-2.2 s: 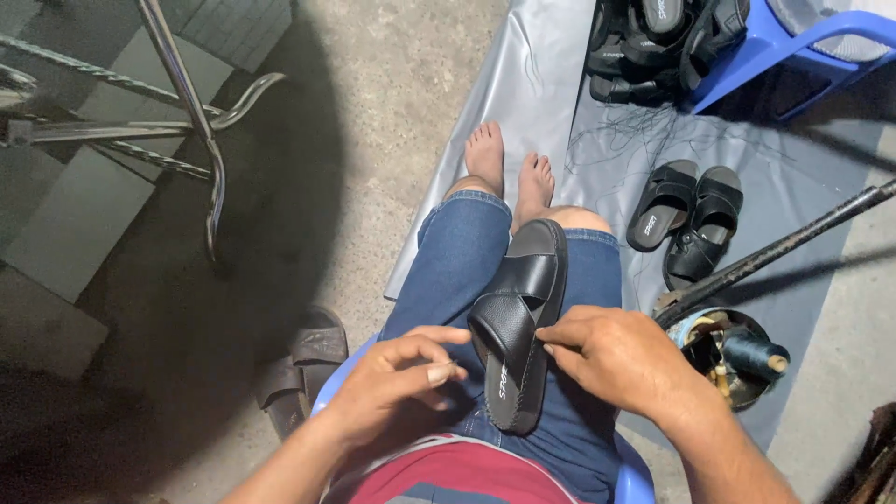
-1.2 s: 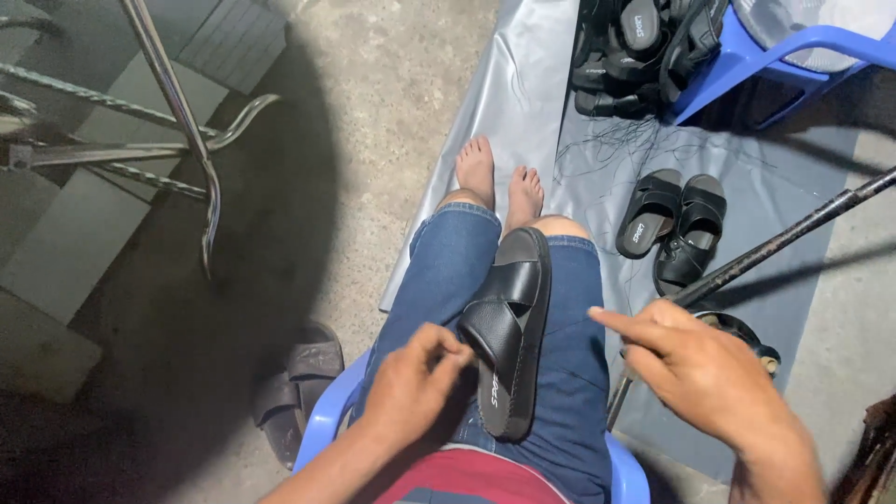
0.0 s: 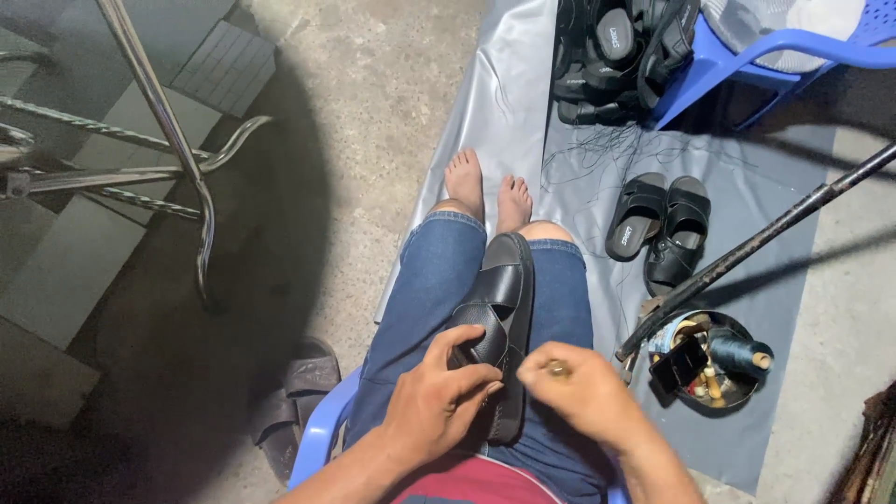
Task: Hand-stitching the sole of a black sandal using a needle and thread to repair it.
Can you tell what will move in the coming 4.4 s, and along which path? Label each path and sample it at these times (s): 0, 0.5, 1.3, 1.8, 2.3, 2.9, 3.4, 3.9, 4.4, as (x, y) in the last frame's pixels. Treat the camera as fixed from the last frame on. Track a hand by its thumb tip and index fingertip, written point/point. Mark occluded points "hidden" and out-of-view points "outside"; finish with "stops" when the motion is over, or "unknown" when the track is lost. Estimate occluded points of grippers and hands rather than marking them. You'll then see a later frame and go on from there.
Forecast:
wooden-handled stitching awl: (557, 368) (701, 365) (562, 360) (566, 365) (517, 343) stops
left hand: (495, 387)/(498, 374) (456, 377)/(456, 350) (477, 373)/(483, 362) (443, 374)/(467, 370) (469, 380)/(462, 347) (502, 379)/(497, 389) (487, 381)/(486, 383) (455, 371)/(466, 372) (485, 361)/(460, 356)
right hand: (539, 372)/(536, 373) (726, 352)/(701, 317) (532, 355)/(529, 352) (535, 360)/(532, 348) (552, 361)/(515, 341) (543, 357)/(516, 338) (515, 353)/(513, 343) (524, 351)/(512, 342) (523, 353)/(513, 342)

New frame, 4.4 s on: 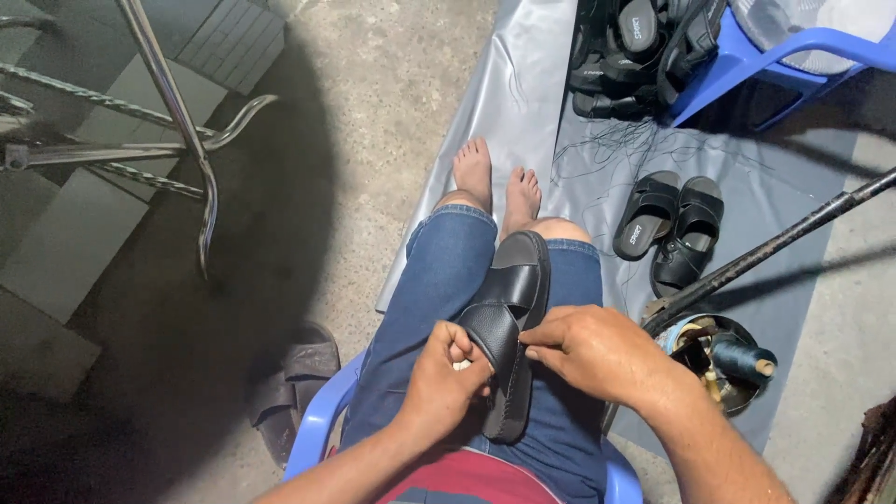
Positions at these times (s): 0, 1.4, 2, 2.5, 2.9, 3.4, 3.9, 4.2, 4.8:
wooden-handled stitching awl: (524, 342) (598, 371) (570, 362) (567, 360) (563, 368) (615, 406) (533, 345) (525, 335) (520, 336)
left hand: (491, 359)/(465, 353) (507, 391)/(514, 380) (458, 390)/(473, 374) (466, 369)/(471, 356) (478, 376)/(495, 375) (331, 350)/(322, 337) (510, 365)/(502, 352) (499, 343)/(505, 341) (494, 344)/(501, 349)
right hand: (530, 354)/(520, 342) (584, 363)/(581, 368) (545, 352)/(540, 344) (536, 353)/(529, 344) (529, 355)/(524, 346) (575, 406)/(561, 369) (562, 362)/(534, 340) (561, 351)/(525, 331) (558, 351)/(520, 331)

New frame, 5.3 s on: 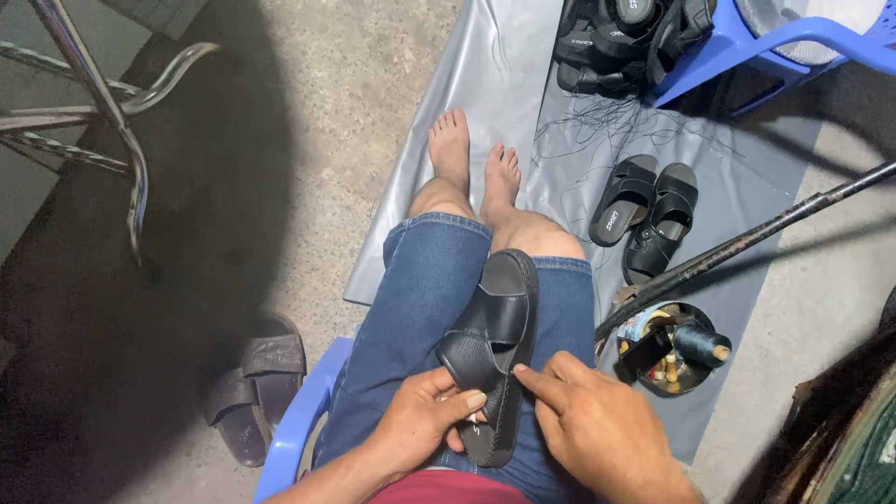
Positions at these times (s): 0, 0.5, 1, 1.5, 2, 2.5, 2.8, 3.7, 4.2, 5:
black cross-strap sandal: (493, 350) (491, 343) (492, 346) (500, 361) (498, 355) (498, 356) (501, 356) (495, 357) (498, 358) (510, 337)
wooden-handled stitching awl: (515, 371) (515, 368) (515, 367) (525, 374) (525, 375) (525, 372) (527, 372) (514, 372) (520, 371) (556, 380)
left hand: (484, 396)/(494, 383) (482, 394)/(485, 397) (480, 397)/(485, 396) (435, 423)/(438, 424) (476, 393)/(457, 389) (472, 392)/(456, 397) (479, 406)/(476, 415) (470, 387)/(453, 391) (468, 389)/(456, 398) (541, 402)/(545, 378)
right hand: (540, 401)/(519, 368) (544, 382)/(519, 367) (528, 385)/(520, 366) (537, 383)/(518, 371) (534, 388)/(519, 373) (533, 389)/(522, 369) (538, 387)/(524, 369) (517, 379)/(520, 371) (524, 384)/(519, 372) (611, 422)/(563, 377)

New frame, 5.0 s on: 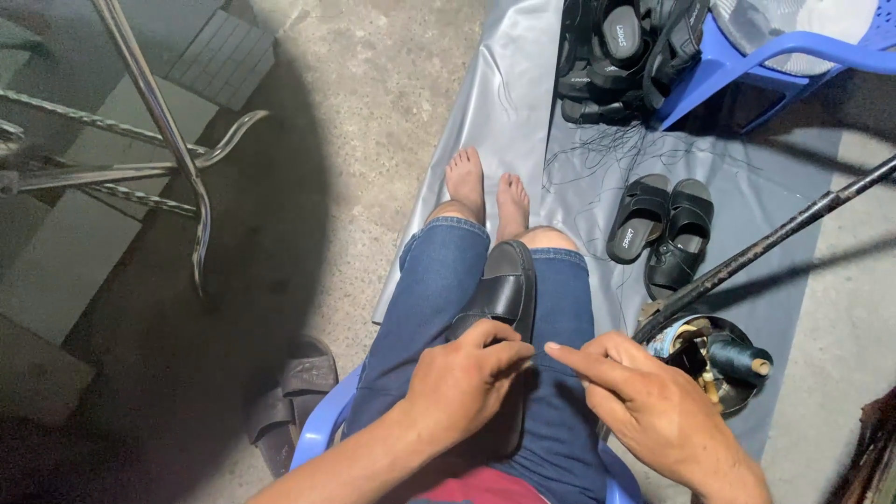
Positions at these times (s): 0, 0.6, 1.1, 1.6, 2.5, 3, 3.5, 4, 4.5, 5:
black cross-strap sandal: (501, 315) (505, 327) (501, 334) (496, 343) (493, 350) (493, 348) (492, 355) (530, 352) (591, 376) (597, 379)
wooden-handled stitching awl: (543, 350) (552, 376) (555, 377) (882, 391) (555, 359) (560, 367) (558, 378) (587, 435) (609, 498) (618, 485)
left hand: (528, 367)/(532, 347) (502, 369)/(508, 361) (501, 391)/(507, 378) (486, 398)/(494, 386) (451, 383)/(462, 371) (473, 380)/(469, 401) (455, 405)/(474, 377) (473, 415)/(458, 353) (564, 457)/(540, 361) (558, 455)/(545, 364)
right hand: (597, 386)/(549, 345) (522, 370)/(528, 381) (526, 387)/(531, 392) outside (532, 354)/(529, 348) (530, 358)/(527, 350) (527, 364)/(531, 348) (553, 422)/(566, 378) (617, 440)/(610, 400) (633, 434)/(625, 411)

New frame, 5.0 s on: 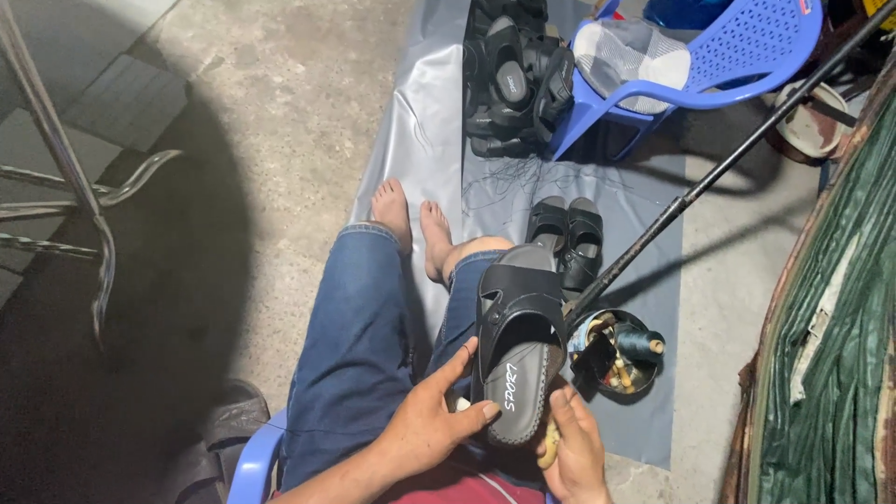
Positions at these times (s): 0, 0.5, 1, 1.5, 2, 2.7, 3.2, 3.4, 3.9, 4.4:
black cross-strap sandal: (521, 347) (571, 377) (582, 374) (585, 372) (587, 373) (571, 370) (581, 389) (570, 384) (508, 365) (494, 331)
wooden-handled stitching awl: (550, 441) (608, 448) (617, 435) (616, 439) (622, 447) (612, 439) (621, 464) (614, 456) (561, 437) (533, 387)
left hand: (494, 407)/(476, 338) (526, 426)/(532, 353) (542, 410)/(547, 350) (542, 423)/(547, 353) (549, 432)/(550, 355) (536, 430)/(531, 348) (543, 462)/(539, 365) (532, 464)/(524, 368) (479, 442)/(471, 359) (466, 399)/(469, 338)
right hand: (556, 392)/(549, 377) (606, 408)/(603, 382) (610, 410)/(609, 424) (624, 404)/(606, 379) (632, 406)/(623, 380) (621, 397)/(610, 372) (633, 418)/(627, 391) (623, 412)/(616, 386) (560, 385)/(555, 351) (501, 388)/(528, 338)

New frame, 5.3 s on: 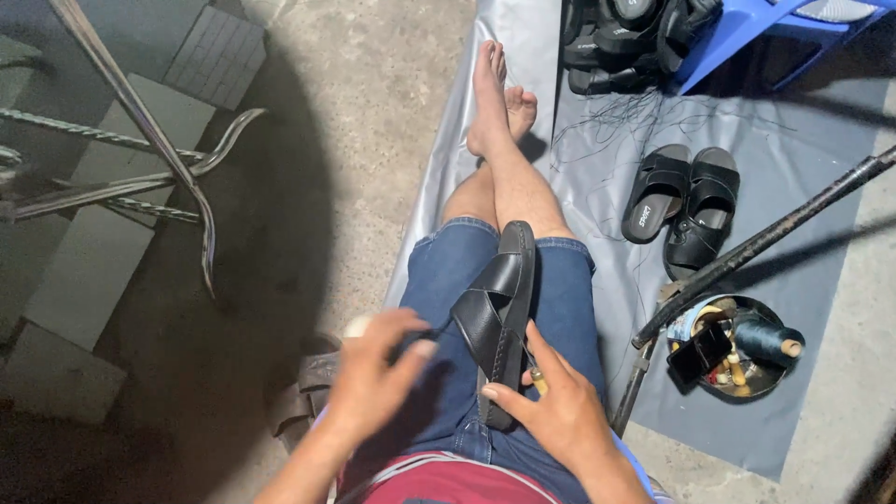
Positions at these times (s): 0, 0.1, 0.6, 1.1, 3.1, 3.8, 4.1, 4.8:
black cross-strap sandal: (500, 319) (496, 321) (495, 320) (499, 322) (496, 356) (506, 382) (556, 384) (429, 316)
wooden-handled stitching awl: (538, 381) (543, 387) (553, 391) (557, 340) (722, 409) (699, 424) (689, 431) hidden
left hand: (424, 344)/(421, 325) (462, 359)/(460, 345) (471, 348)/(469, 356) (457, 354)/(460, 329) (498, 307)/(508, 317) (425, 397)/(416, 341) (515, 421)/(511, 346) (516, 150)/(513, 126)
right hand: (488, 389)/(530, 324) (500, 390)/(527, 325) (524, 388)/(528, 331) (540, 346)/(516, 309) (695, 386)/(710, 382) (488, 439)/(529, 372) (650, 405)/(654, 388) (706, 337)/(746, 361)

